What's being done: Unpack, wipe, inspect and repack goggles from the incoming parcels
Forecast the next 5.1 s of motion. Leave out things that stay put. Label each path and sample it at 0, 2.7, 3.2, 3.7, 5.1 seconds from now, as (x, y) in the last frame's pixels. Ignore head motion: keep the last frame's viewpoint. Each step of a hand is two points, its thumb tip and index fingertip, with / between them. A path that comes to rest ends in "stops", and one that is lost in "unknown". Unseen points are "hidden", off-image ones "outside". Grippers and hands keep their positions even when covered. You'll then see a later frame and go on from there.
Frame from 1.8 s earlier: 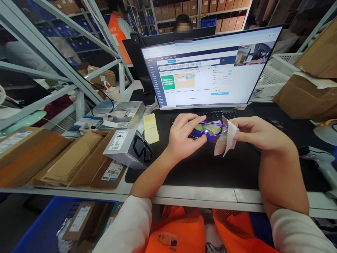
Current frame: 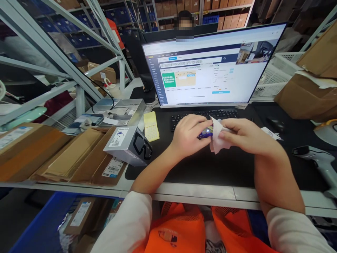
purple-framed sports goggles: (207, 131) (212, 128) (213, 133) (209, 131) (209, 139)
light grey cleaning cloth: (219, 136) (235, 113) (214, 140) (215, 143) (221, 142)
left hand: (209, 132)/(212, 124) (202, 125)/(212, 115) (211, 132)/(217, 120) (209, 134)/(213, 121) (213, 146)/(213, 129)
right hand: (218, 135)/(226, 139) (226, 118)/(217, 118) (210, 130)/(213, 136) (209, 140)/(214, 145) (212, 144)/(214, 147)

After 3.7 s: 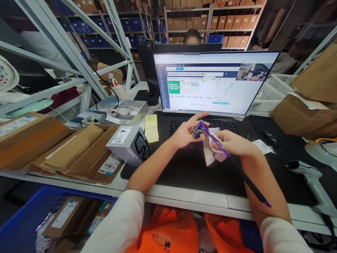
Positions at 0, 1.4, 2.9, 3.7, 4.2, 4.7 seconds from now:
purple-framed sports goggles: (207, 136) (208, 144) (198, 134) (203, 127) (205, 135) (208, 129)
light grey cleaning cloth: (213, 148) (218, 148) (214, 133) (222, 125) (226, 132) (210, 146)
left hand: (208, 139)/(212, 127) (211, 150)/(212, 135) (203, 141)/(193, 129) (206, 137)/(196, 123) (200, 133)/(208, 123) (209, 139)/(212, 126)
right hand: (207, 144)/(212, 150) (209, 149)/(211, 152) (203, 132)/(195, 134) (218, 121)/(216, 128) (225, 129)/(221, 137) (206, 144)/(208, 146)

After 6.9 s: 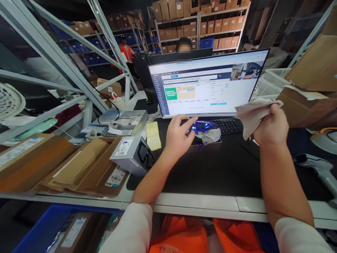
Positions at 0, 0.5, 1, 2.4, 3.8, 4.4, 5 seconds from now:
purple-framed sports goggles: (200, 126) (211, 135) (214, 137) (217, 142) (213, 146) (208, 145) (214, 137)
light grey cleaning cloth: (253, 115) (218, 133) (238, 133) (250, 125) (229, 148) (216, 142) (239, 132)
left hand: (190, 128)/(196, 118) (203, 137)/(212, 127) (218, 150)/(210, 128) (223, 155)/(215, 133) (222, 161)/(215, 137) (222, 158)/(212, 138) (217, 148)/(208, 124)
right hand: (270, 103)/(253, 102) (213, 136)/(217, 141) (232, 134)/(228, 136) (247, 118)/(238, 120) (226, 154)/(225, 151) (215, 150)/(215, 144) (229, 133)/(231, 138)

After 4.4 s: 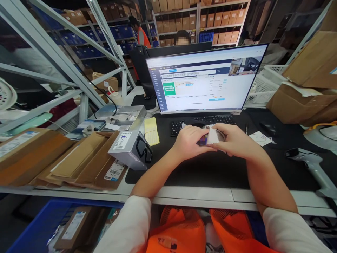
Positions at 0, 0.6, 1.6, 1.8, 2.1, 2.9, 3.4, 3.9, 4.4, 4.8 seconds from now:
purple-framed sports goggles: (205, 139) (211, 131) (210, 140) (207, 135) (207, 135) (155, 101) (164, 106) (197, 121) (207, 136) (190, 116)
light grey cleaning cloth: (213, 136) (236, 125) (215, 136) (217, 133) (219, 133) (237, 132) stops
white protective paper strip: (184, 126) (184, 126) (184, 126) (184, 126) (184, 126) (184, 126) (193, 122) (198, 116) (208, 122) (235, 119)
left hand: (218, 151)/(209, 132) (214, 142)/(205, 118) (215, 144)/(216, 129) (211, 140)/(211, 127) (211, 141)/(212, 127) (154, 103)/(156, 102) (164, 104)/(170, 106) (188, 111)/(200, 117) (206, 133)/(213, 132) (189, 118)/(192, 110)
right hand: (212, 144)/(212, 138) (226, 127)/(228, 132) (213, 138)/(213, 141) (215, 137)/(217, 141) (215, 137)/(218, 143) (210, 121)/(208, 123) (197, 127)/(192, 124) (213, 129)/(203, 131) (210, 121)/(208, 129) (237, 107)/(234, 110)

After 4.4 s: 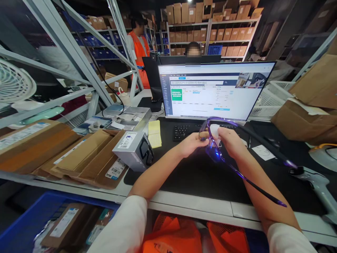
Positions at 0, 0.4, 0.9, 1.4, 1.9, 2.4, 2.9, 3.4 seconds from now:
purple-framed sports goggles: (212, 144) (197, 123) (185, 116) (185, 120) (192, 125) (200, 148) (200, 125) (207, 126)
white protective paper strip: (215, 131) (242, 131) (247, 124) (241, 125) (243, 126) (254, 159) (237, 117) (217, 129)
left hand: (212, 141)/(218, 141) (196, 125)/(198, 117) (185, 121)/(183, 111) (184, 122)/(183, 111) (189, 126)/(188, 114) (203, 146)/(206, 131) (197, 122)/(200, 122) (208, 130)/(205, 124)
right hand: (215, 130)/(212, 138) (243, 118)/(240, 122) (241, 125)/(242, 126) (241, 126)/(237, 125) (240, 126)/(235, 125) (229, 145)/(236, 154) (232, 126)/(224, 121) (217, 136)/(213, 131)

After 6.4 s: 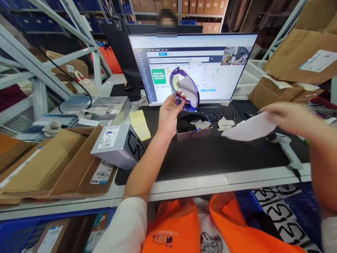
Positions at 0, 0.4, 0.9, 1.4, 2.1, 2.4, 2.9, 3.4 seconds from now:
purple-framed sports goggles: (184, 90) (187, 89) (219, 114) (207, 107) (201, 105) (201, 107) (204, 111) (219, 126)
white protective paper strip: (188, 86) (191, 86) (224, 112) (211, 105) (204, 106) (201, 107) (205, 111) (219, 126)
white protective paper sheet: hidden (256, 123) (216, 140) (215, 135) (217, 122) (206, 118) (215, 125) (215, 137)
left hand: (184, 97)/(181, 92) (187, 97)/(183, 94) (217, 121)/(213, 115) (206, 112)/(203, 107) (203, 110)/(195, 102) (205, 112)/(194, 101) (205, 116)/(196, 104) (216, 132)/(215, 115)

